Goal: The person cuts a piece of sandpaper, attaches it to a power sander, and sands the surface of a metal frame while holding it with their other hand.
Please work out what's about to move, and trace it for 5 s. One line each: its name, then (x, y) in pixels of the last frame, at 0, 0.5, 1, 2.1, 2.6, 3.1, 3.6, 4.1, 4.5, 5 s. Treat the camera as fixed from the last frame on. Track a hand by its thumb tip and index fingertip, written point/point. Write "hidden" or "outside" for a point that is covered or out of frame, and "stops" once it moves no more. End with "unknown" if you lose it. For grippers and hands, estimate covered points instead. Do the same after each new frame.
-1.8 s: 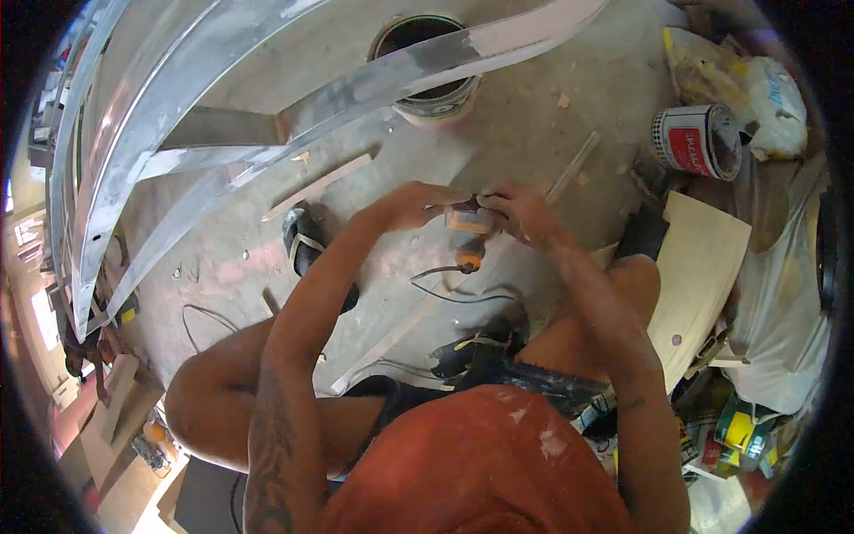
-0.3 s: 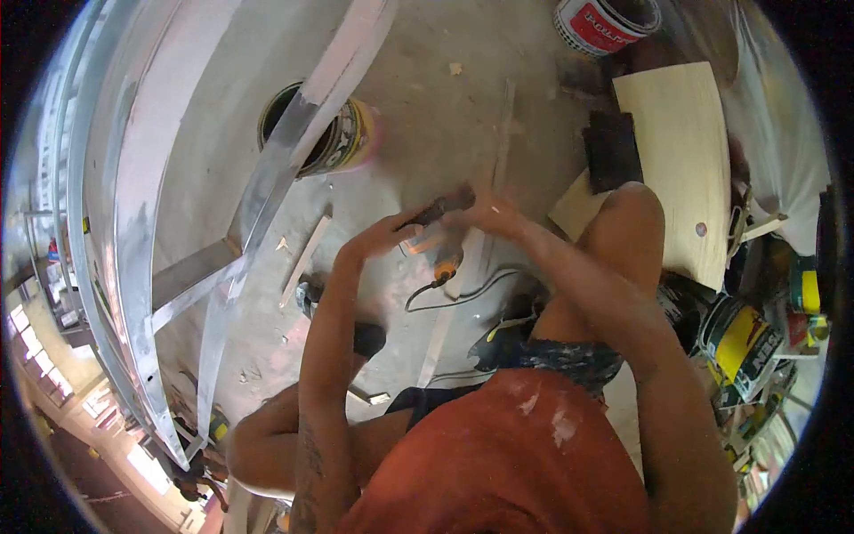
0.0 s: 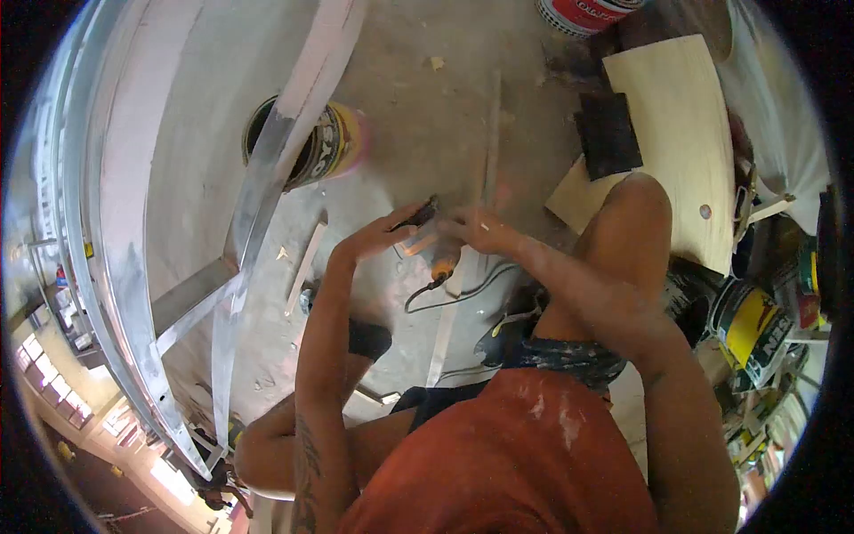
orange and grey power sander: (435, 240) (436, 241) (435, 235) (438, 229) (374, 227) outside hidden hidden hidden hidden
left hand: (416, 228)/(422, 200) (420, 227)/(422, 201) (416, 229)/(419, 201) (421, 227)/(418, 198) (345, 241)/(322, 211) (121, 303)/(49, 231) (108, 267)/(100, 247) (109, 260)/(99, 247) (112, 258)/(102, 256) (109, 258)/(99, 258)
right hand: (438, 224)/(441, 225) (438, 223)/(443, 222) (442, 224)/(439, 205) (460, 220)/(444, 207) (418, 190)/(404, 208) unknown

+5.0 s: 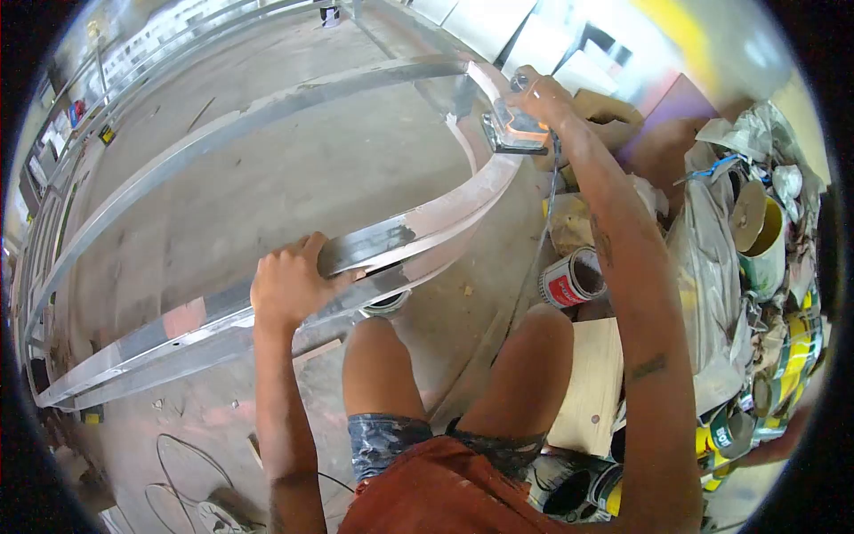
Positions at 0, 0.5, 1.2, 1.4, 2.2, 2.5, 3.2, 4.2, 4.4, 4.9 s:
orange and grey power sander: (516, 123) (429, 198) (439, 210) (425, 209) (449, 206) (452, 203) (448, 199) (444, 207) (448, 207) (444, 215)
right hand: (504, 100)/(514, 71) (434, 177)/(425, 127) (447, 198)/(417, 150) (441, 195)/(412, 148) (463, 195)/(420, 159) (465, 198)/(420, 161) (468, 194)/(421, 164) (446, 186)/(422, 142) (447, 189)/(429, 141) (434, 192)/(423, 142)

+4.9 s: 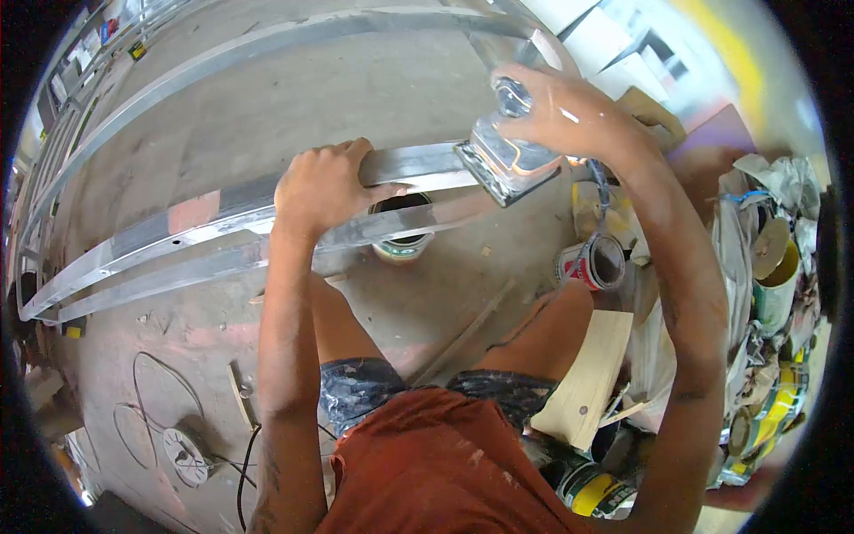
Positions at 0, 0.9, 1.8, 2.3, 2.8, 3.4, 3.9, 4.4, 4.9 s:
orange and grey power sander: (508, 147) (525, 132) (583, 107) (525, 118) (588, 95) (572, 99) (566, 102) (561, 103) (556, 95)
left hand: (403, 185)/(360, 155) (400, 186)/(355, 160) (397, 187)/(370, 150) (447, 178)/(488, 158) (466, 175)/(466, 140) (474, 173)/(442, 141) (477, 174)/(438, 146) stops
right hand: (505, 120)/(500, 73) (518, 103)/(526, 66) (577, 83)/(586, 61) (532, 93)/(533, 53) (586, 73)/(592, 50) (572, 83)/(574, 51) (569, 89)/(571, 56) (561, 83)/(562, 48) (559, 76)/(562, 44)

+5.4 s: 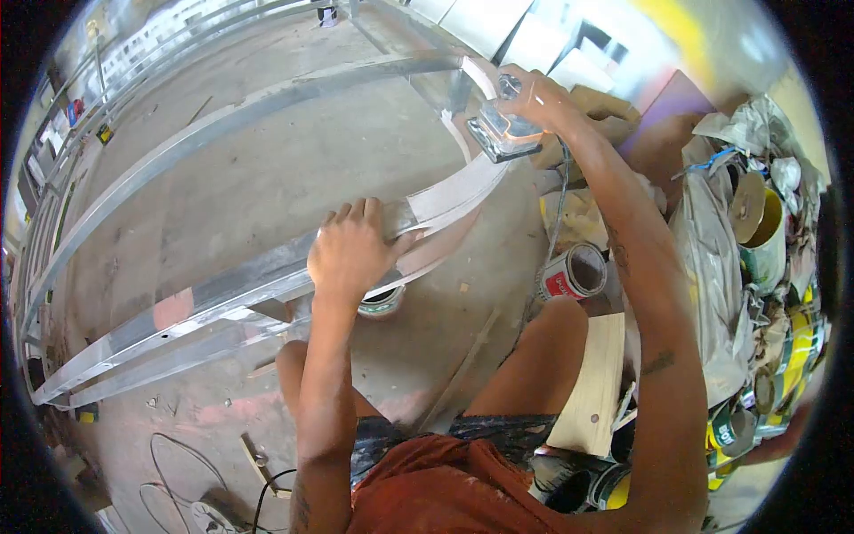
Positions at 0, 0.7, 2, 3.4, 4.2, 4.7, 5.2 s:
orange and grey power sander: (504, 124) (504, 123) (472, 152) (538, 166) (470, 237) (377, 277) (527, 185)
left hand: (417, 231)/(370, 215) (415, 231)/(371, 214) (380, 226)/(352, 193) (343, 197)/(356, 191) (267, 238)/(264, 240) (256, 248)/(255, 243) (260, 238)/(248, 259)
right hand: (500, 101)/(502, 67) (504, 101)/(498, 65) (465, 134)/(453, 90) (551, 159)/(574, 142) (450, 261)/(498, 245) (366, 309)/(402, 294) (540, 194)/(569, 178)

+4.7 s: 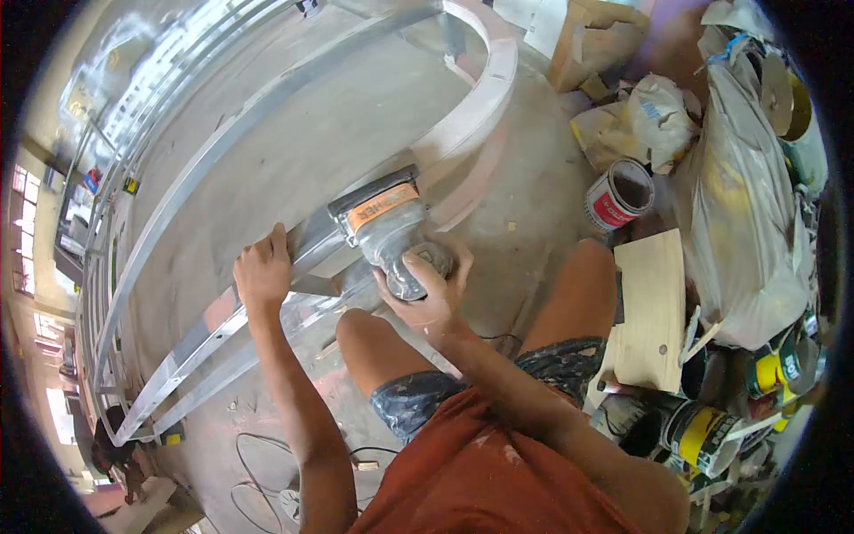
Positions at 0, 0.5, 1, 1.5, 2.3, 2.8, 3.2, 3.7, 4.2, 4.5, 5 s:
orange and grey power sander: (390, 230) (535, 104) (528, 81) (349, 209) (529, 48) (516, 12) (524, 16) (543, 89) (531, 31) (505, 16) (473, 8)
left hand: (279, 234)/(280, 229) (280, 223)/(276, 246) (278, 224)/(274, 249) (273, 233)/(274, 234) (329, 228)/(305, 214) (360, 224)/(338, 192) (357, 228)/(338, 196) (350, 232)/(329, 200) (351, 241)/(330, 204) (360, 239)/(341, 201) (426, 149)/(405, 165)
right hand: (388, 264)/(416, 241) (551, 110)/(577, 86) (541, 68)/(549, 36) (343, 256)/(296, 209) (536, 35)/(531, 1) outside (534, 1)/outside (561, 86)/(579, 68) (544, 11)/(546, 5) (504, 8)/outside (475, 5)/outside

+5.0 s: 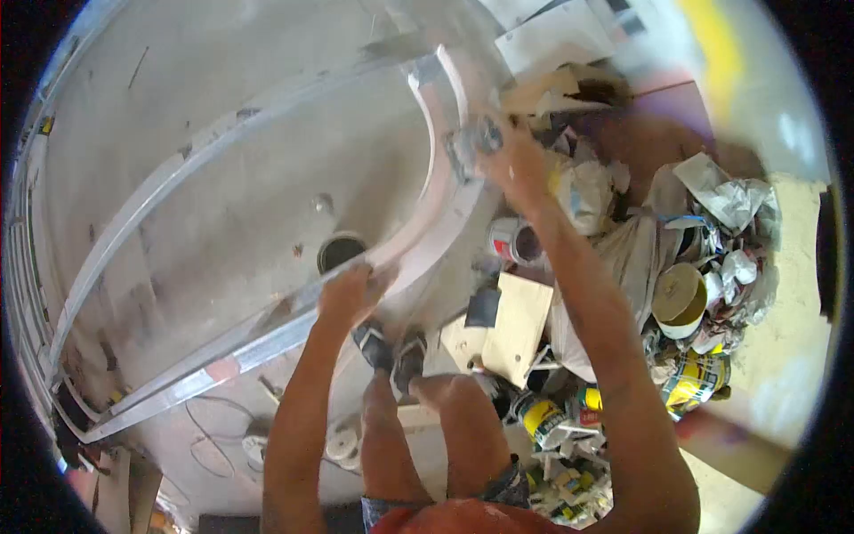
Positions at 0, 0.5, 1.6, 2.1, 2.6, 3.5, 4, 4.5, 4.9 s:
orange and grey power sander: (472, 147) (475, 104) (486, 97) (487, 101) (482, 89) (471, 146) (474, 133) (467, 136) (483, 116)
left hand: (388, 280)/(366, 272) (401, 261)/(379, 267) stops
right hand: (475, 145)/(484, 111) (480, 93)/(491, 62) (488, 95)/(487, 64) (490, 97)/(489, 66) (482, 88)/(482, 56) (478, 147)/(472, 113) (476, 134)/(477, 99) (469, 136)/(470, 100) (486, 115)/(487, 81)

